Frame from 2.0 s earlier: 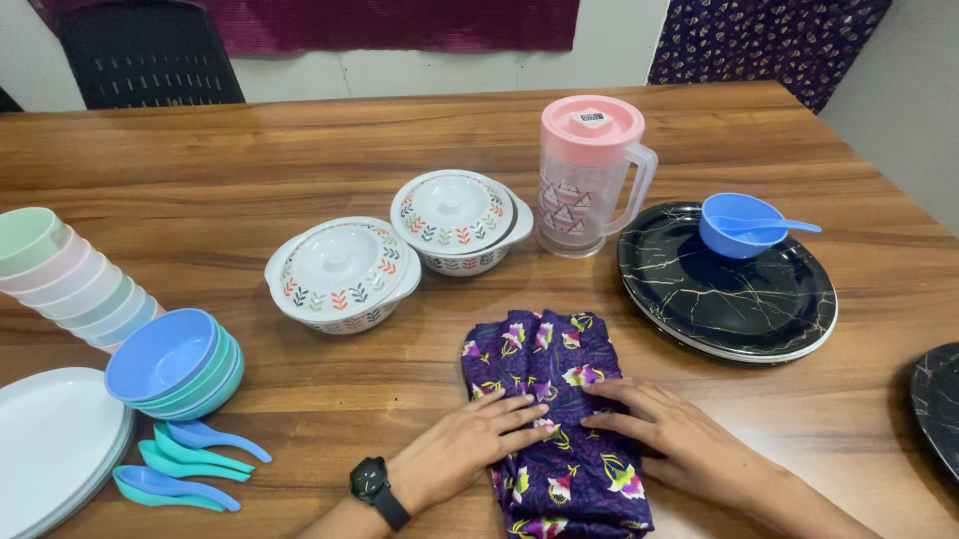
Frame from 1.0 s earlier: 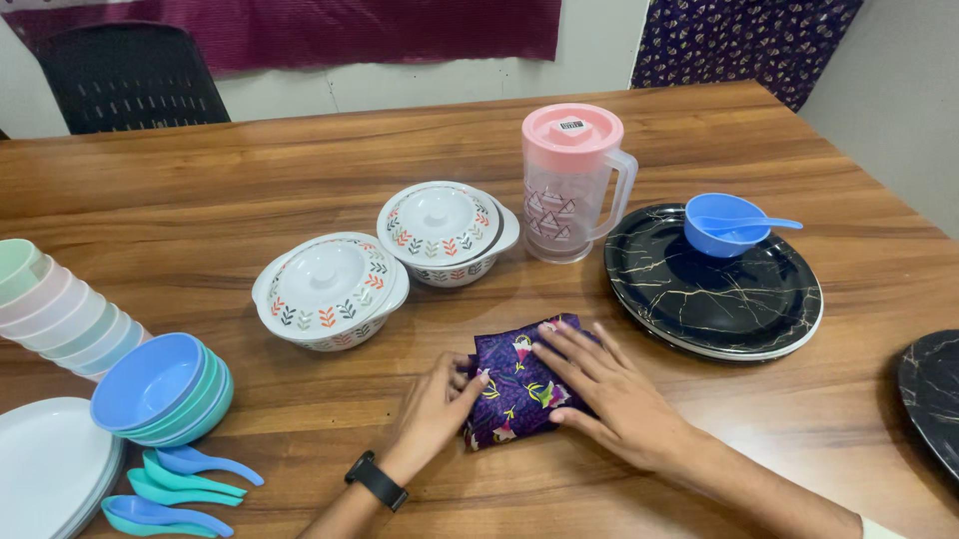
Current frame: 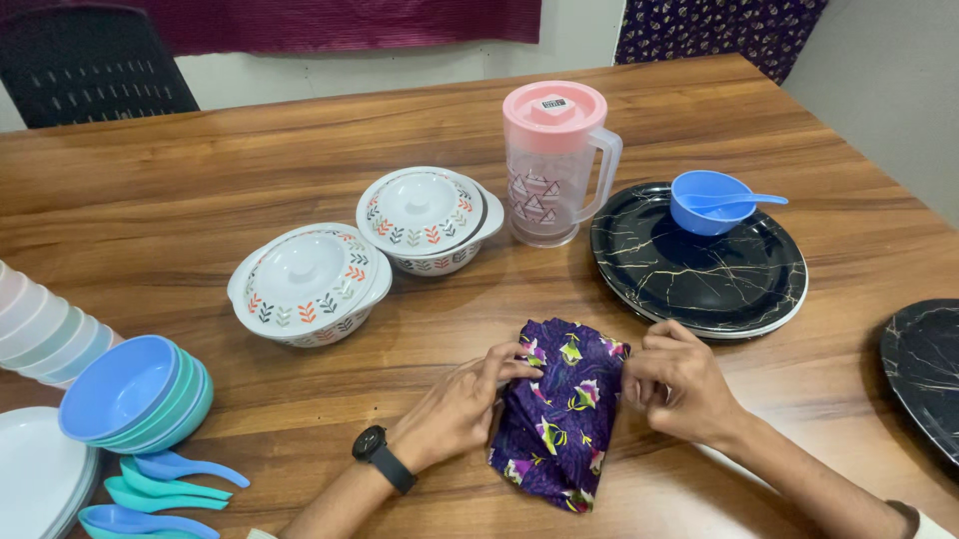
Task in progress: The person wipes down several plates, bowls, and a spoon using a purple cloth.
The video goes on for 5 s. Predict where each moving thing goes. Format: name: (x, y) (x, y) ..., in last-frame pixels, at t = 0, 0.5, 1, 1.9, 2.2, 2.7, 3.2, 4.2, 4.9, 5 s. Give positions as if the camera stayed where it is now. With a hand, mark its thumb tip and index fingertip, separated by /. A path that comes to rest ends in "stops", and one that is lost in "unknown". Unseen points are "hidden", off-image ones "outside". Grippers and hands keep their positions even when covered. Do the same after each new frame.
purple floral cloth: (557, 412) (550, 411) (556, 400) (586, 404) (636, 426) (661, 382) (667, 372) (500, 205) (507, 243) (516, 215)
blue plastic bowl: (712, 204) (712, 204) (712, 204) (712, 204) (712, 204) (739, 192) (737, 246) (474, 267) (438, 211) (441, 206)
left hand: (497, 396)/(522, 347) (496, 421)/(521, 396) (510, 434)/(516, 384) (569, 460)/(580, 409) (610, 353)/(611, 350) (732, 225)/(757, 196) (729, 223)/(725, 226) (442, 213)/(467, 211) (435, 237)/(469, 284) (464, 227)/(487, 263)
right hand: (660, 390)/(638, 394) (605, 465)/(563, 401) (599, 427)/(593, 391) (591, 389)/(605, 326) (651, 430)/(643, 381) (669, 378)/(650, 342) (680, 367)/(657, 348) (500, 259)/(479, 183) (476, 324)/(483, 266) (514, 273)/(492, 217)

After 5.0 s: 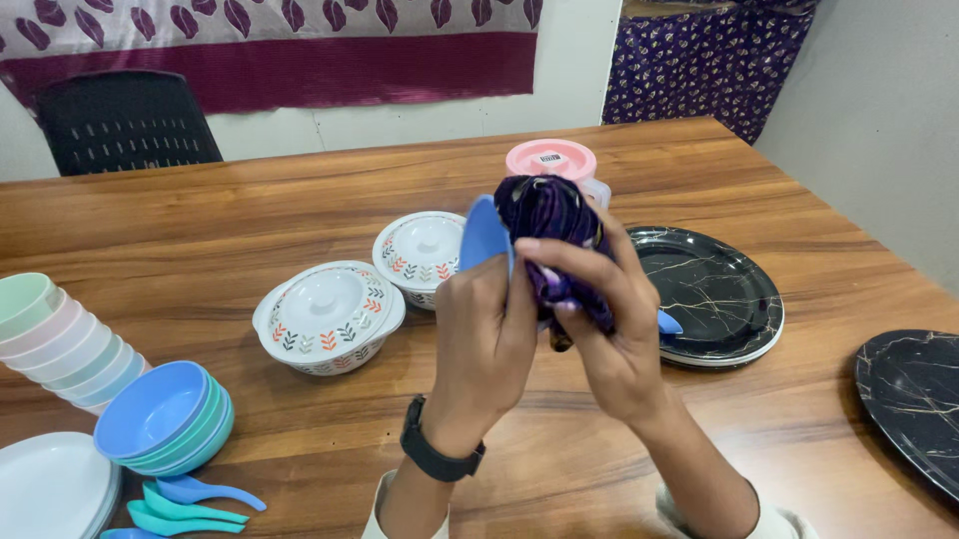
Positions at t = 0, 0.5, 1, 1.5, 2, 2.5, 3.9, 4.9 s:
purple floral cloth: (554, 247) (490, 306) (516, 266) (566, 237) (518, 269) (560, 234) (520, 273) (568, 247)
blue plastic bowl: (485, 240) (440, 254) (446, 271) (509, 290) (523, 296) (546, 306) (465, 244) (539, 315)
left hand: (508, 256)/(521, 289) (422, 293)/(410, 254) (408, 230)/(446, 220) (470, 247)/(499, 237) (423, 266)/(495, 247) (529, 306)/(545, 334) (488, 283)/(498, 239) (498, 263)/(521, 262)
right hand: (552, 294)/(535, 248) (485, 354)/(433, 333) (516, 313)/(479, 274) (567, 271)/(547, 224) (511, 318)/(470, 281) (571, 277)/(547, 213) (519, 323)/(482, 279) (575, 264)/(548, 208)

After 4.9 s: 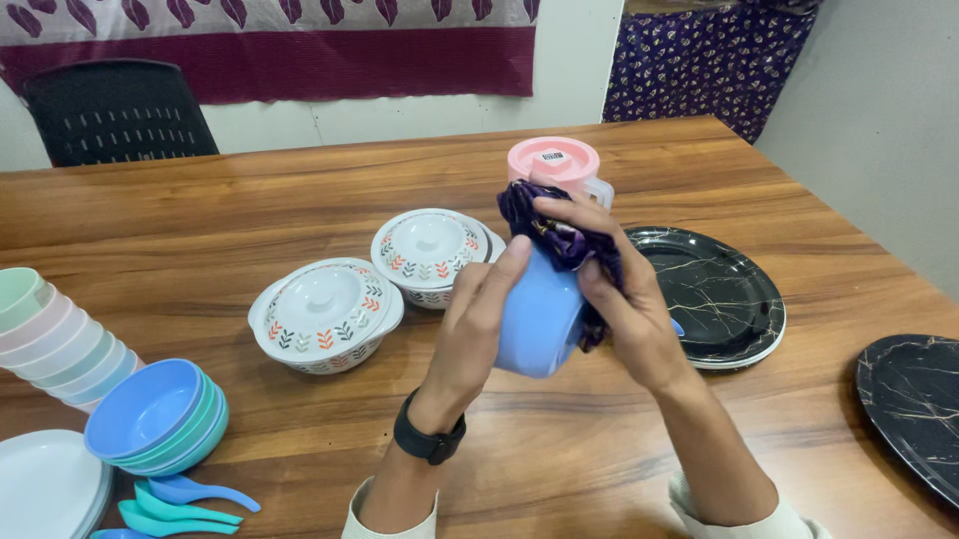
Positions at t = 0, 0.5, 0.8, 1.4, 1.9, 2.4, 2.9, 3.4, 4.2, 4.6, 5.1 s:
purple floral cloth: (566, 243) (602, 277) (593, 301) (573, 326) (586, 312) (609, 365) (594, 324) (644, 289) (494, 278) (537, 313) (597, 362)
blue plastic bowl: (536, 311) (554, 310) (523, 318) (509, 335) (523, 332) (522, 322) (546, 259) (554, 282) (480, 266) (562, 282) (577, 291)
left hand: (495, 259)/(518, 258) (506, 240)/(499, 301) (447, 246)/(478, 249) (469, 240)/(502, 288) (462, 232)/(488, 294) (459, 241)/(475, 253) (523, 233)/(538, 211) (571, 349)/(544, 214) (428, 223)/(485, 206) (574, 285)/(541, 200) (515, 299)/(590, 239)
right hand: (573, 260)/(546, 203) (538, 328)/(564, 267) (520, 363)/(552, 291) (511, 370)/(547, 330) (528, 306)/(560, 316) (573, 367)/(584, 329) (537, 346)/(576, 296) (670, 203)/(627, 209) (498, 346)/(496, 295) (547, 312)/(564, 257) (583, 328)/(574, 275)

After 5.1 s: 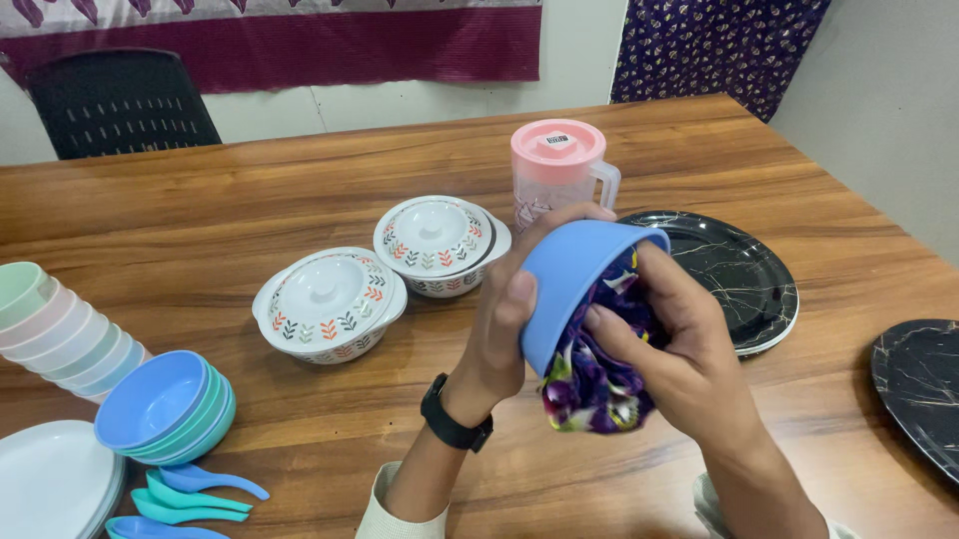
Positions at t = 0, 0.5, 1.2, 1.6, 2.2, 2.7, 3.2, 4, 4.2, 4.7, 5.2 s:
purple floral cloth: (602, 356) (597, 381) (590, 363) (599, 277) (640, 377) (601, 355) (646, 387) (562, 299) (505, 344) (507, 346) (524, 324)
blue plastic bowl: (581, 284) (568, 313) (562, 304) (555, 267) (588, 312) (576, 282) (580, 333) (262, 281) (186, 353) (157, 388) (162, 388)
left hand: (516, 294)/(595, 228) (582, 287)/(528, 227) (553, 257)/(530, 226) (509, 221)/(553, 247) (558, 253)/(591, 284) (599, 274)/(519, 199) (602, 339)/(574, 215) (313, 285)/(223, 273) (238, 336)/(145, 339) (208, 386)/(139, 392) (202, 390)/(156, 408)
right hand: (588, 321)/(579, 266) (559, 323)/(554, 304) (562, 320)/(558, 291) (575, 260)/(578, 214) (596, 350)/(574, 310) (578, 279)/(585, 246) (595, 301)/(580, 271) (595, 243)/(570, 249) (526, 291)/(505, 290) (520, 299)/(503, 299) (544, 275)/(529, 281)

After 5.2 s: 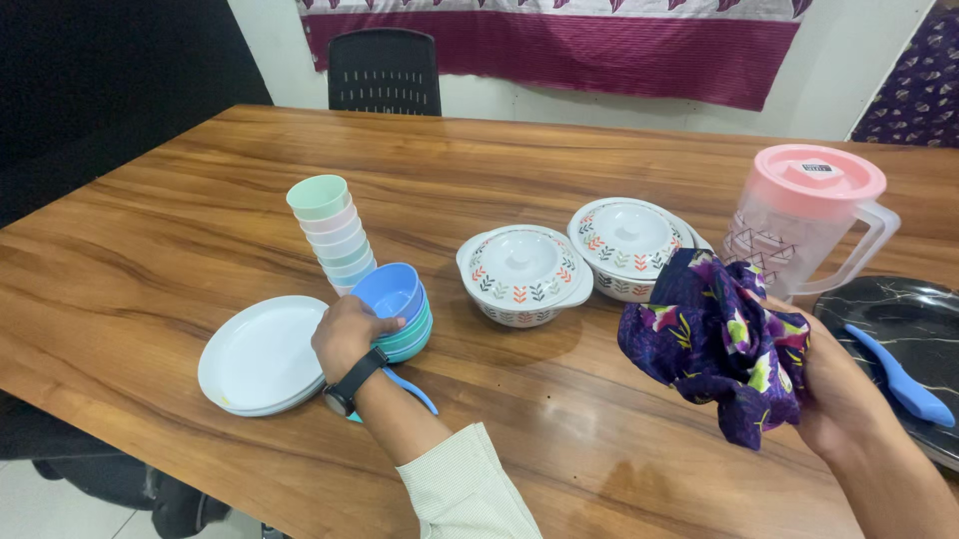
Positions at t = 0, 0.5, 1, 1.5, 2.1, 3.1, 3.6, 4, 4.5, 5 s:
purple floral cloth: (716, 341) (724, 331) (839, 281) outside outside (810, 267) (859, 275) (787, 299) (769, 321) (855, 328)
blue plastic spoon: (902, 379) (902, 379) (902, 379) (902, 379) outside (798, 200) (786, 195) (773, 191) (765, 192) (822, 214)
left hand: (401, 309)/(366, 312) (487, 263)/(451, 247) (937, 336)/(952, 233) (806, 282)/(834, 242) (897, 293)/(885, 269) (741, 302)/(773, 269) (780, 334)/(807, 293) (724, 281)/(742, 204) (709, 272)/(723, 195) (777, 284)/(783, 214)
right hand: (760, 296)/(735, 299) (778, 294)/(755, 294) (952, 242)/(848, 250) outside outside (786, 302)/(858, 224) (865, 273)/(879, 186) (768, 340)/(767, 239) (775, 354)/(758, 248) (837, 317)/(831, 264)

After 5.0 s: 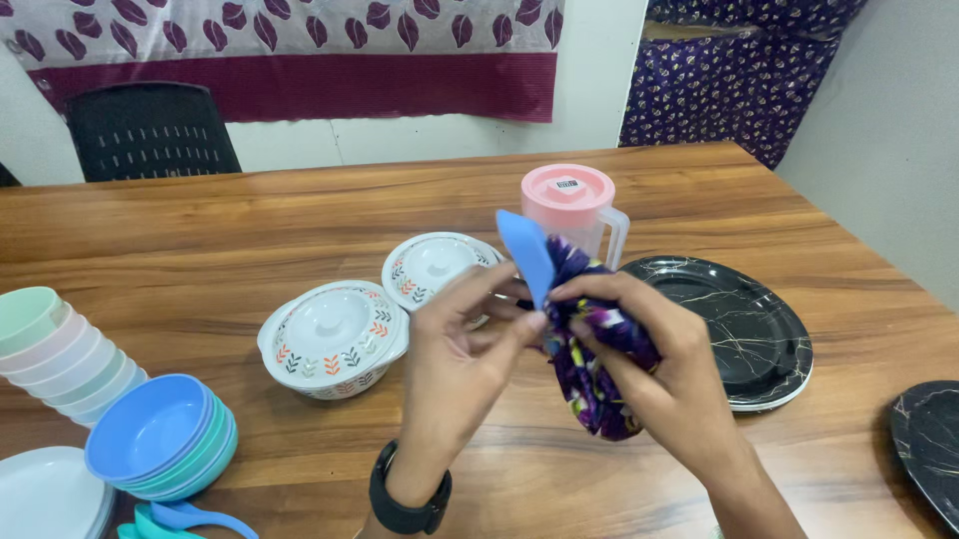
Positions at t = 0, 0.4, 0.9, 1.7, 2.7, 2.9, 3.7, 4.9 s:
purple floral cloth: (596, 341) (579, 310) (578, 335) (640, 310) (640, 370) (655, 328) (596, 363) (630, 336)
blue plastic spoon: (530, 262) (555, 261) (517, 256) (475, 289) (570, 345) (591, 345) (517, 308) (563, 348)
left hand: (537, 315)/(527, 253) (566, 338)/(572, 281) (537, 302)/(521, 269) (480, 283)/(460, 220) (576, 333)/(576, 264) (590, 333)/(590, 263) (522, 300)/(505, 234) (565, 328)/(564, 264)
right hand: (585, 333)/(567, 291) (590, 342)/(592, 234) (560, 322)/(553, 269) (642, 298)/(656, 230) (611, 356)/(604, 306) (634, 312)/(652, 257) (578, 350)/(581, 296) (615, 316)/(629, 273)

